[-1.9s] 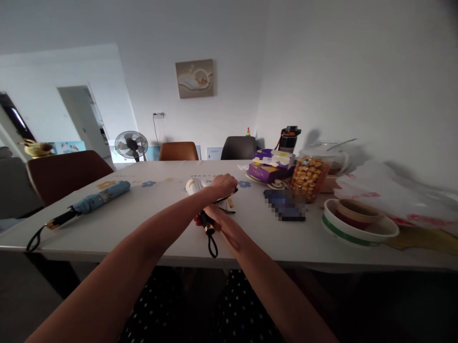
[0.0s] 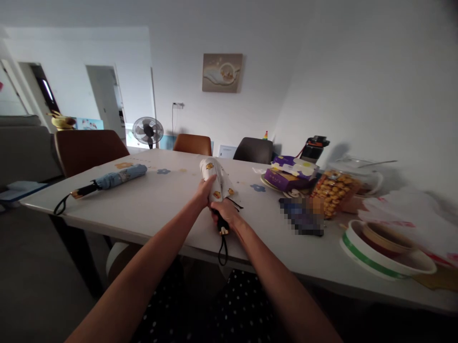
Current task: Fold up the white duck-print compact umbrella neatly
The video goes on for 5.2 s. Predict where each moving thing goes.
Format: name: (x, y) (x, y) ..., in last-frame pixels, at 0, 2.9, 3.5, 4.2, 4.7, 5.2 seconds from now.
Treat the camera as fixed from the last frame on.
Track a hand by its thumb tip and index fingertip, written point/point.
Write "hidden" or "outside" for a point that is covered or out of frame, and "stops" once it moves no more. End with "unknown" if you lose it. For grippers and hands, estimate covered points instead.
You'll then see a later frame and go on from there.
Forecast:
white duck-print compact umbrella: (216, 189) (226, 188) (216, 190) (211, 188) (207, 192) (214, 186)
right hand: (210, 205)/(213, 209) (218, 195)/(218, 199) (214, 198)/(216, 204) (209, 203)/(214, 209) (214, 192)/(213, 205) (217, 191)/(218, 201)

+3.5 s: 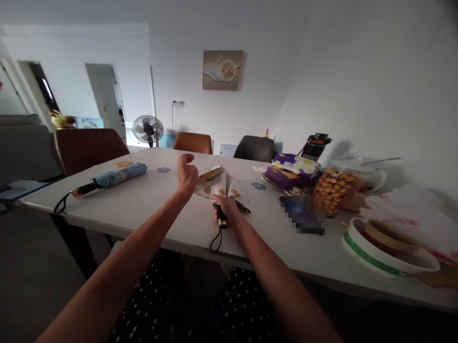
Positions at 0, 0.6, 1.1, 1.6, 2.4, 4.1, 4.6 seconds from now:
white duck-print compact umbrella: (217, 188) (211, 186) (207, 190) (215, 184) (218, 180) (221, 192) (224, 187)
left hand: (196, 167)/(197, 158) (205, 154)/(207, 156) (189, 172)/(189, 178) (199, 181)/(198, 185) (224, 172)/(221, 174) (244, 206)/(247, 203) (218, 173)/(220, 173)

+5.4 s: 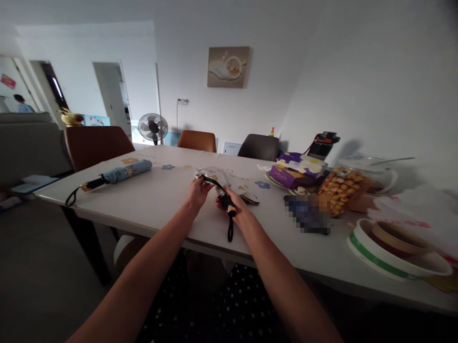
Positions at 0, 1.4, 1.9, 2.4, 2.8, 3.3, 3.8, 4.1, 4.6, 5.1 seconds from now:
white duck-print compact umbrella: (221, 188) (221, 179) (215, 178) (216, 179) (228, 173) (230, 175) (240, 176) (241, 174) (229, 175) (222, 175)
left hand: (204, 176)/(204, 174) (212, 177)/(217, 176) (211, 179)/(214, 181) (211, 181)/(215, 182) (203, 175)/(210, 172) (204, 177)/(206, 174) (200, 182)/(196, 175) (233, 175)/(231, 182) (229, 169)/(228, 168) (215, 148)/(222, 153)
right hand: (224, 187)/(220, 192) (213, 194)/(217, 199) (222, 183)/(214, 192) (219, 184)/(215, 195) (228, 179)/(226, 189) (234, 178)/(230, 187) (232, 182)/(231, 189) (225, 185)/(226, 194) (219, 187)/(217, 194) (217, 191)/(218, 196)

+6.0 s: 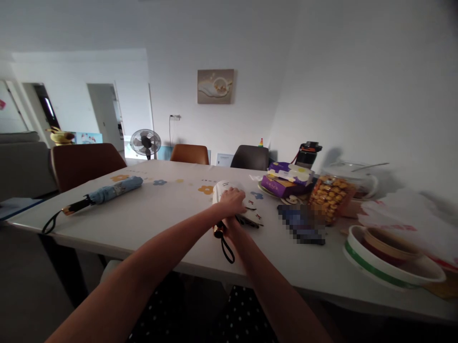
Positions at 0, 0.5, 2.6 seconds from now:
white duck-print compact umbrella: (223, 200) (230, 198) (216, 190)
left hand: (244, 210)/(245, 202) (227, 183)/(225, 185) (216, 182)/(216, 183)

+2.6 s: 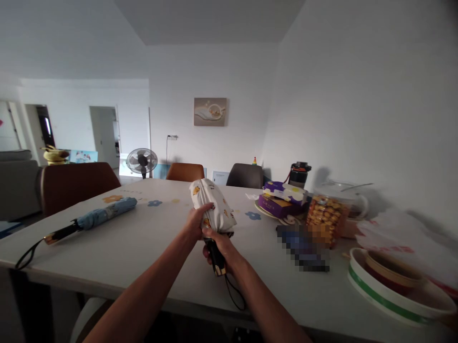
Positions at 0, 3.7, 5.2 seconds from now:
white duck-print compact umbrella: (213, 212) (220, 224) (223, 216)
left hand: (212, 205)/(212, 205) (203, 205)/(205, 205) (209, 218)/(211, 215)
right hand: (205, 230)/(202, 239) (204, 236)/(205, 242) (210, 228)/(211, 234)

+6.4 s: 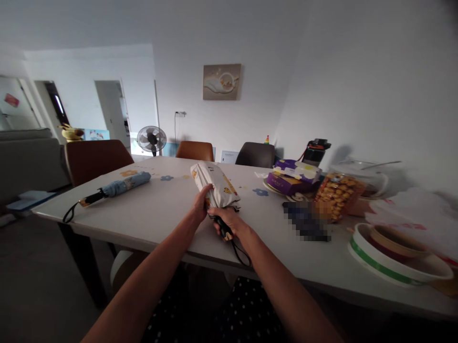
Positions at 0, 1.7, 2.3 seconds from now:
white duck-print compact umbrella: (215, 190) (234, 195) (227, 194)
left hand: (211, 185)/(218, 187) (219, 181)/(218, 184) (198, 194)/(198, 192)
right hand: (209, 211)/(212, 217) (216, 203)/(216, 209) (223, 197)/(223, 207)

